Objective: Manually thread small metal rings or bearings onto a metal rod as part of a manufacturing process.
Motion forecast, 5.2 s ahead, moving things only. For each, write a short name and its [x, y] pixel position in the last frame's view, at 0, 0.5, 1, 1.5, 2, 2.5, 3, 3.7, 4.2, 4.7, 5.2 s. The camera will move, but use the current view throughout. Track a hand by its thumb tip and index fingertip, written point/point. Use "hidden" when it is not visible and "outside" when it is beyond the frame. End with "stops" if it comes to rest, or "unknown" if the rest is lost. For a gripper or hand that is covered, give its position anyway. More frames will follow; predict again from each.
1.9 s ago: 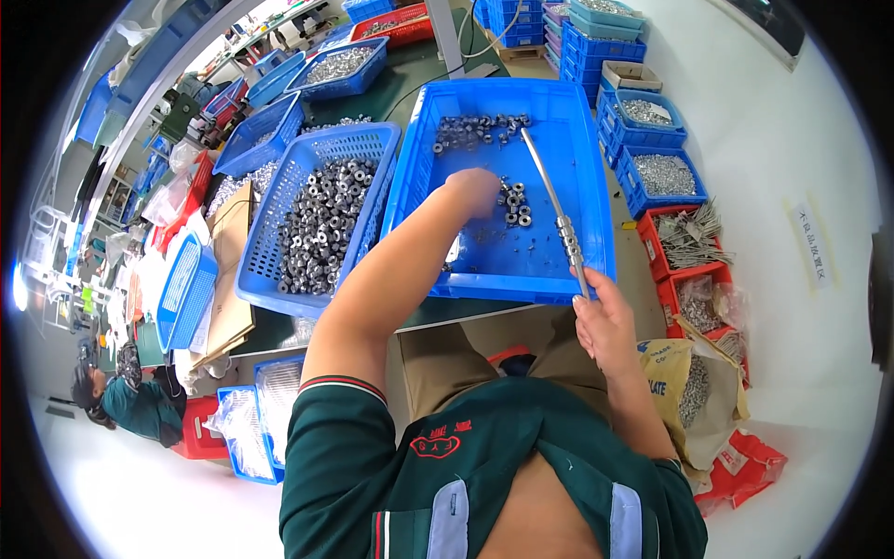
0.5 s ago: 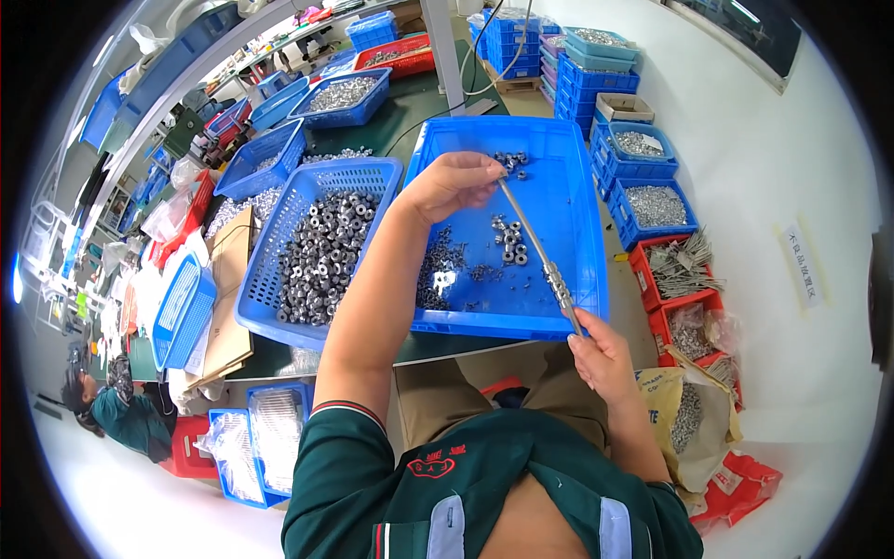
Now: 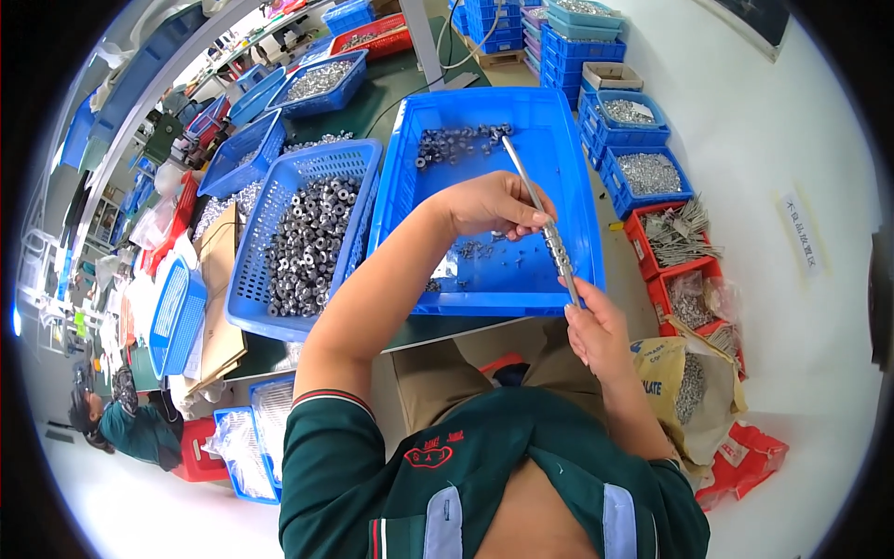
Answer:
small metal ring: hidden hidden hidden [506, 143] [511, 143] [554, 209] [556, 208] [542, 216] [533, 220] hidden hidden
small metal ring: hidden hidden hidden hidden hidden hidden hidden [486, 149] [493, 146] [536, 203] [538, 203]
left hand: [544, 219]/[551, 218] [480, 216]/[489, 204] [481, 207]/[478, 198] [496, 135]/[517, 139] [505, 143]/[513, 144] [529, 203]/[543, 197] [503, 208]/[494, 199] [485, 148]/[489, 149] [488, 138]/[494, 139] [531, 196]/[539, 194] [490, 252]/[486, 233]

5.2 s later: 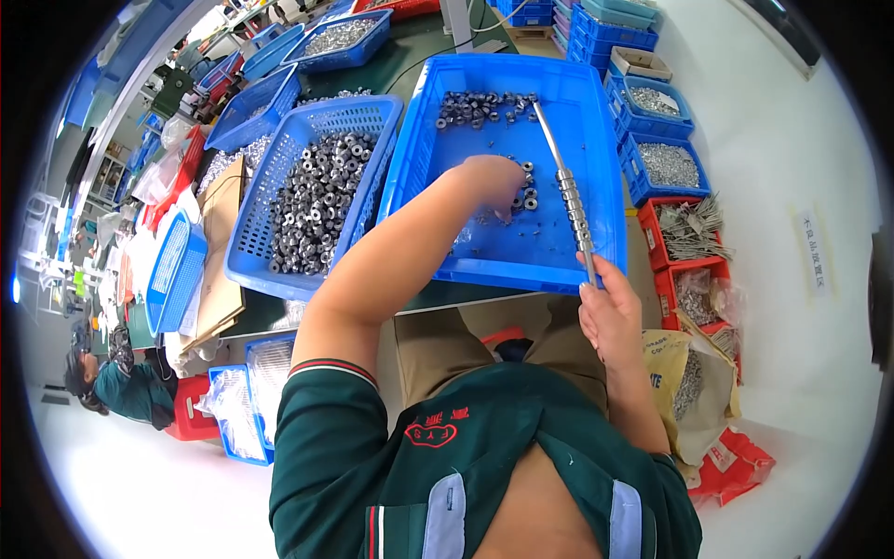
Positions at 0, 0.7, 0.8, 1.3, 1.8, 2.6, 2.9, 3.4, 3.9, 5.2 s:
small metal ring: hidden [517, 117] [517, 117] [517, 115] [547, 164] [551, 164] [553, 164] [548, 171] hidden hidden
small metal ring: hidden hidden hidden hidden hidden hidden hidden [519, 111] [544, 148] [560, 154]
left hand: [505, 220]/[503, 201] [516, 106]/[524, 113] [514, 104]/[522, 107] [512, 99]/[520, 98] [544, 148]/[549, 149] [516, 211]/[513, 196] [503, 193]/[499, 182] [508, 99]/[514, 99] [537, 134]/[545, 134] [506, 174]/[506, 168]

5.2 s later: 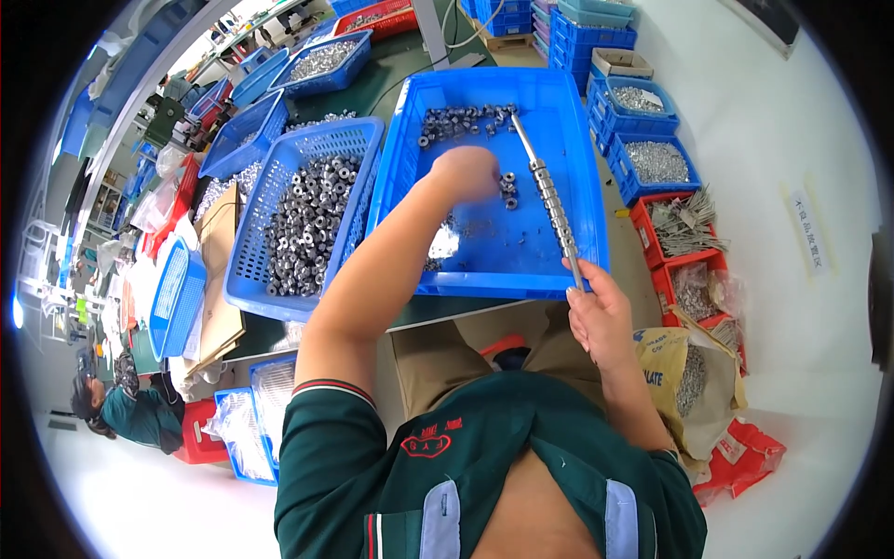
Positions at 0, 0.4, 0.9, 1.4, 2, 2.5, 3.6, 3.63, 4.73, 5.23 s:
small metal ring: [536, 165] [528, 174] [522, 177] hidden hidden hidden hidden hidden hidden hidden
small metal ring: hidden [493, 122] [493, 123] [528, 168] [534, 161] [524, 169] hidden hidden hidden hidden
small metal ring: hidden hidden hidden hidden hidden hidden [529, 148] [529, 149] [522, 157] [512, 160]
left hand: [489, 188]/[490, 183] [484, 112]/[490, 116] [486, 120]/[496, 120] [523, 162]/[533, 158] [513, 215]/[518, 205] [503, 134]/[514, 136] [503, 174]/[509, 165] [505, 181]/[512, 171] [489, 116]/[493, 116] [487, 113]/[496, 113]

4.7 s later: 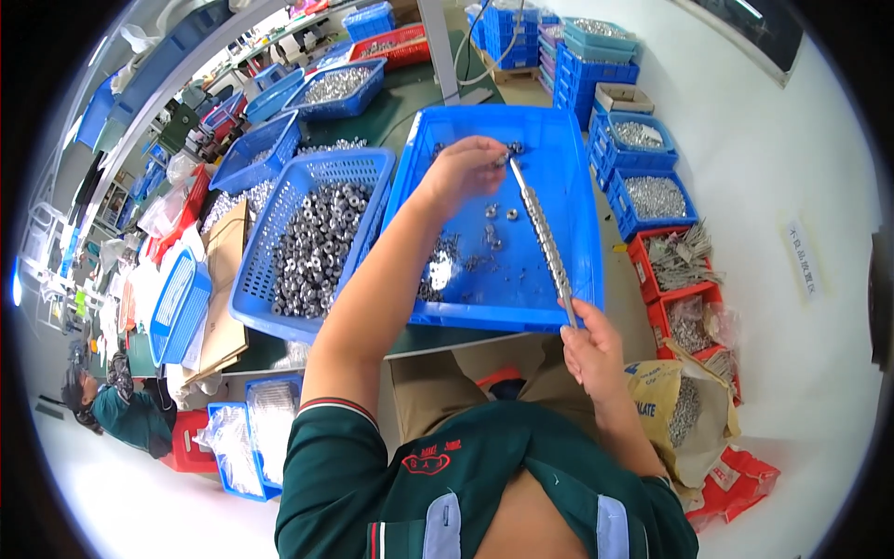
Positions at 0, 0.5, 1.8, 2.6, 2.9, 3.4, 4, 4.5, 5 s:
small metal ring: [501, 158] [499, 160] [526, 182] [510, 190] [505, 191] hidden hidden hidden hidden
small metal ring: hidden hidden hidden [495, 164] [495, 166] [513, 176] [513, 174] hidden hidden
small metal ring: hidden hidden hidden hidden hidden hidden hidden [494, 163] [507, 176]
left hand: [497, 151]/[500, 151] [495, 149]/[503, 149] [491, 243]/[499, 235] [494, 152]/[503, 162] [496, 157]/[500, 165] [488, 187]/[496, 187] [501, 249]/[504, 238] [489, 154]/[499, 160] [505, 162]/[515, 169]

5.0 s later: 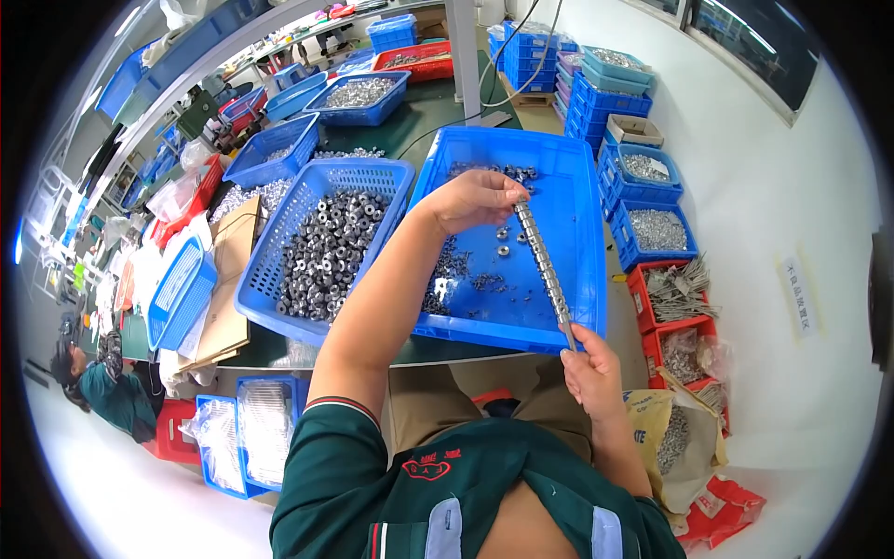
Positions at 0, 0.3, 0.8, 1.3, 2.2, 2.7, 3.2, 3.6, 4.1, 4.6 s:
long metal rod: [555, 289] [546, 282] [407, 265] [361, 314] [584, 256] [573, 272] [557, 290] [555, 287] [555, 280] [566, 277]
small metal ring: hidden hidden hidden hidden hidden hidden [501, 185] [507, 189] [536, 232] [568, 284]
left hand: [519, 189]/[527, 196] [470, 143]/[475, 147] [415, 276]/[425, 252] [353, 293]/[350, 286] [480, 211]/[482, 204] [507, 248]/[502, 239] [493, 177]/[498, 185] [498, 179]/[511, 183] [533, 217]/[540, 222] [506, 222]/[506, 216]
right hand: [565, 356]/[564, 327] [560, 351]/[558, 322] [421, 283]/[422, 289] [382, 320]/[387, 332] [586, 330]/[580, 331] [573, 333]/[566, 336] [573, 354]/[566, 359] [573, 354]/[566, 359] [570, 343]/[560, 347] [573, 347]/[569, 314]

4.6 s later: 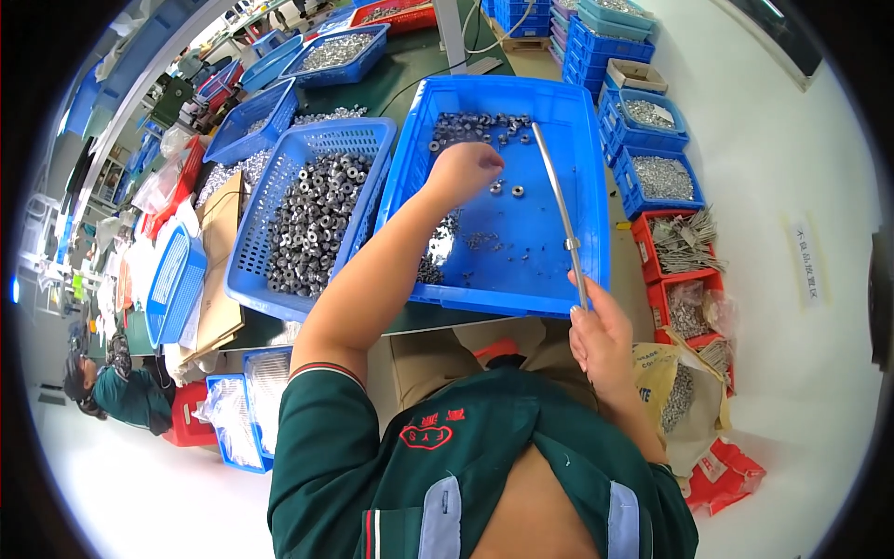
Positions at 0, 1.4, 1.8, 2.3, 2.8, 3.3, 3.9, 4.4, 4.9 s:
long metal rod: [570, 236] [548, 245] [547, 246] [563, 230] [572, 239] [572, 244] [560, 245] [559, 244] [576, 224]
small metal ring: [571, 243] [554, 260] [555, 266] [568, 251] [577, 261] [576, 262] [568, 264] [568, 273] [581, 247]
small metal ring: hidden [505, 142] [500, 138] [564, 238] [575, 251] [574, 252] [564, 255] [566, 263] [580, 236]
small metal ring: hidden hidden hidden hidden hidden hidden [519, 140] [515, 134] [577, 225]
left hand: [503, 173]/[503, 166] [497, 134]/[508, 137] [493, 131]/[502, 130] [556, 227]/[570, 224] [520, 187]/[519, 176] [519, 200]/[512, 193] [511, 129]/[520, 130] [512, 131]/[523, 131] [567, 222]/[582, 217]
right hand: [577, 312]/[573, 275] [567, 322]/[560, 289] [568, 328]/[559, 293] [571, 305]/[566, 270] [575, 313]/[573, 279] [575, 312]/[573, 279] [574, 315]/[566, 283] [574, 325]/[567, 289] [578, 296]/[576, 262]

